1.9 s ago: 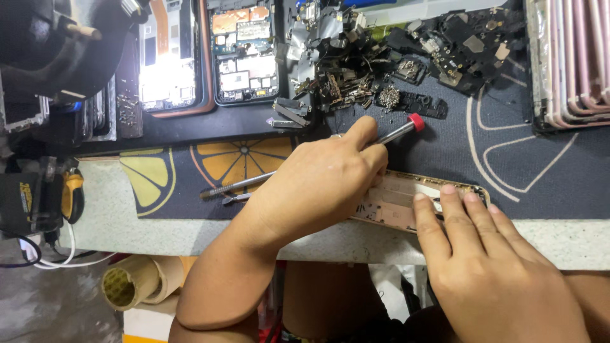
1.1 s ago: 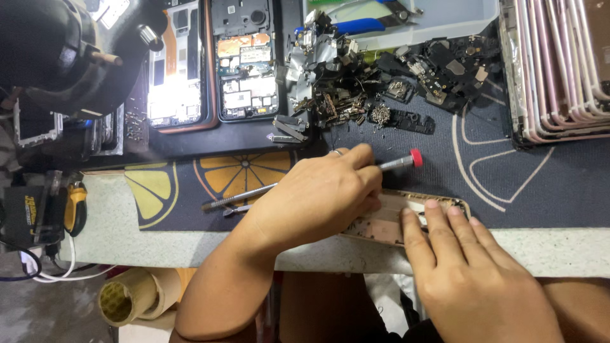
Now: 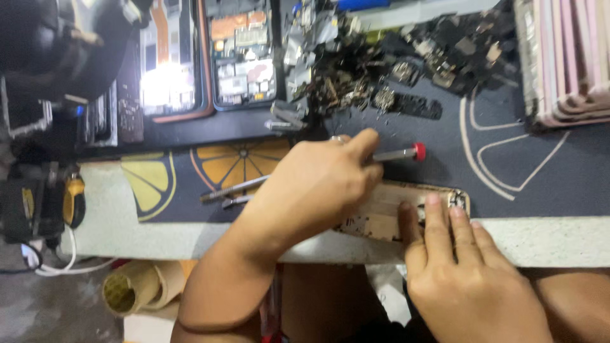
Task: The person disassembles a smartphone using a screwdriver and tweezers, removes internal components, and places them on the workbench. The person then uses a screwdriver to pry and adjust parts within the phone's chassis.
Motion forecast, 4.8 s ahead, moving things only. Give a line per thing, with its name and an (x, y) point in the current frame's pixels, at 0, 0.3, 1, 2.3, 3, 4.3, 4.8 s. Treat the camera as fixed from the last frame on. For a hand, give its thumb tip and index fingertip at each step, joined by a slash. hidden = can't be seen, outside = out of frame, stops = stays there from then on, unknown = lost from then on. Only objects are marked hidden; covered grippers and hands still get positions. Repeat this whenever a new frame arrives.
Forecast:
red-capped precision screwdriver: (385, 157) (391, 164) (386, 76) (330, 242) (340, 233) (354, 235) (351, 228)
rose-gold phone chassis: (398, 212) (400, 215) (398, 216) (368, 212) (370, 215) (382, 213) (381, 214)
left hand: (369, 181)/(359, 182) (366, 194)/(352, 196) (361, 102)/(352, 112) (346, 234)/(318, 256) (351, 222)/(335, 243) (353, 227)/(354, 241) (365, 221)/(350, 233)
right hand: (423, 250)/(419, 210) (424, 254)/(421, 212) (424, 255)/(421, 210) (398, 260)/(381, 217) (399, 259)/(384, 217) (406, 262)/(392, 216) (406, 262)/(387, 214)

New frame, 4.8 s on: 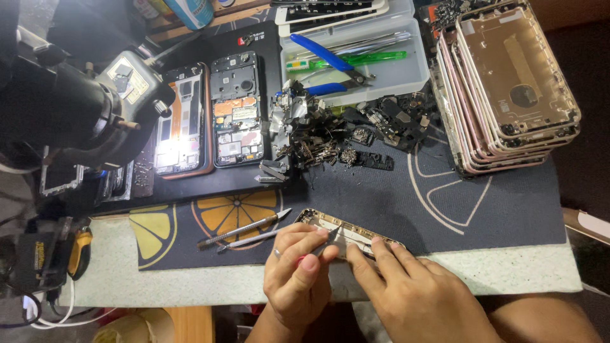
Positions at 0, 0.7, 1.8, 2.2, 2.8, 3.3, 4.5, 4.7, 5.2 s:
red-capped precision screwdriver: (320, 249) (328, 245) (322, 247) (320, 243) (322, 240) (312, 241) (322, 105) (321, 116) (323, 112)
left hand: (334, 245)/(316, 250) (332, 255)/(313, 255) (329, 250)/(309, 262) (330, 250)/(305, 266) (331, 242)/(314, 255) (324, 239)/(293, 247) (342, 133)/(339, 122) (350, 133)/(361, 117) (350, 130)/(362, 111)
right hand: (375, 282)/(356, 240) (371, 277)/(359, 244) (376, 282)/(361, 240) (382, 280)/(366, 241) (383, 278)/(366, 240) (385, 278)/(367, 240) (398, 284)/(381, 241) (388, 287)/(383, 245) (382, 286)/(382, 249)

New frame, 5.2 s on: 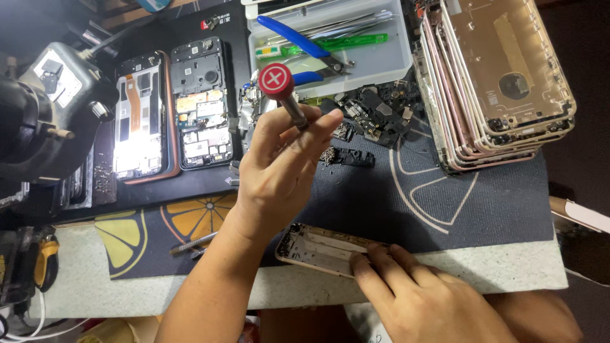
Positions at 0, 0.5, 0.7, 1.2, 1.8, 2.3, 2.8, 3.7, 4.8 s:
red-capped precision screwdriver: (296, 113) (314, 117) (324, 120) (313, 122) (229, 276) (298, 279) (301, 277) (303, 279) (303, 270)
rose-gold phone chassis: (337, 253) (335, 254) (336, 252) (332, 254) (321, 248) (317, 245) stops
left hand: (329, 132)/(339, 112) (321, 138)/(348, 113) (325, 141)/(350, 114) (315, 142)/(341, 122) (275, 274)/(241, 237) (315, 271)/(283, 302) (318, 265)/(293, 293) (317, 275)/(305, 285) (315, 266)/(292, 284)
right hand: (370, 294)/(370, 253) (372, 294)/(369, 253) (373, 295)/(368, 254) (379, 296)/(369, 252) (358, 301)/(344, 253) (356, 294)/(348, 256) (354, 291)/(348, 255) (356, 295)/(348, 257) (353, 298)/(345, 255)

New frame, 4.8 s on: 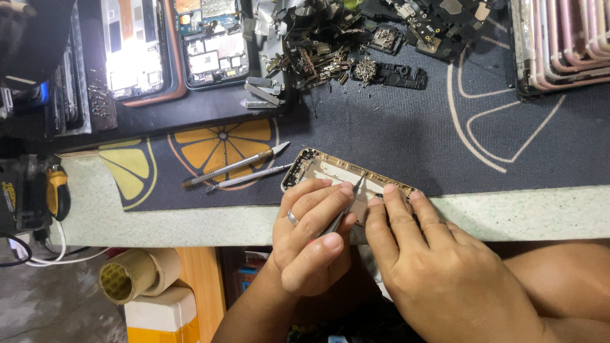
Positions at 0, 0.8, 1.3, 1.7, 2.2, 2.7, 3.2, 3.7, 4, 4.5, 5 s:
red-capped precision screwdriver: (339, 217) (346, 214) (352, 203) (358, 192) (356, 193) (357, 192) (352, 191) (351, 192) (355, 190) (331, 198) (298, 142)
left hand: (352, 212)/(328, 233) (359, 224)/(354, 232) (359, 225)/(353, 214) (355, 240)/(360, 227) (363, 215)/(361, 208) (370, 210)/(374, 198) (362, 208)/(357, 203) (345, 215)/(344, 207) (356, 207)/(358, 197) (342, 194)/(323, 179) (340, 151)/(373, 134)
right hand: (391, 249)/(384, 201) (397, 245)/(388, 200) (394, 246)/(389, 201) (403, 253)/(388, 196) (408, 250)/(387, 200) (410, 258)/(386, 200) (404, 252)/(387, 199) (401, 250)/(388, 197) (402, 246)/(387, 199) (403, 245)/(386, 195) (398, 241)/(391, 197)

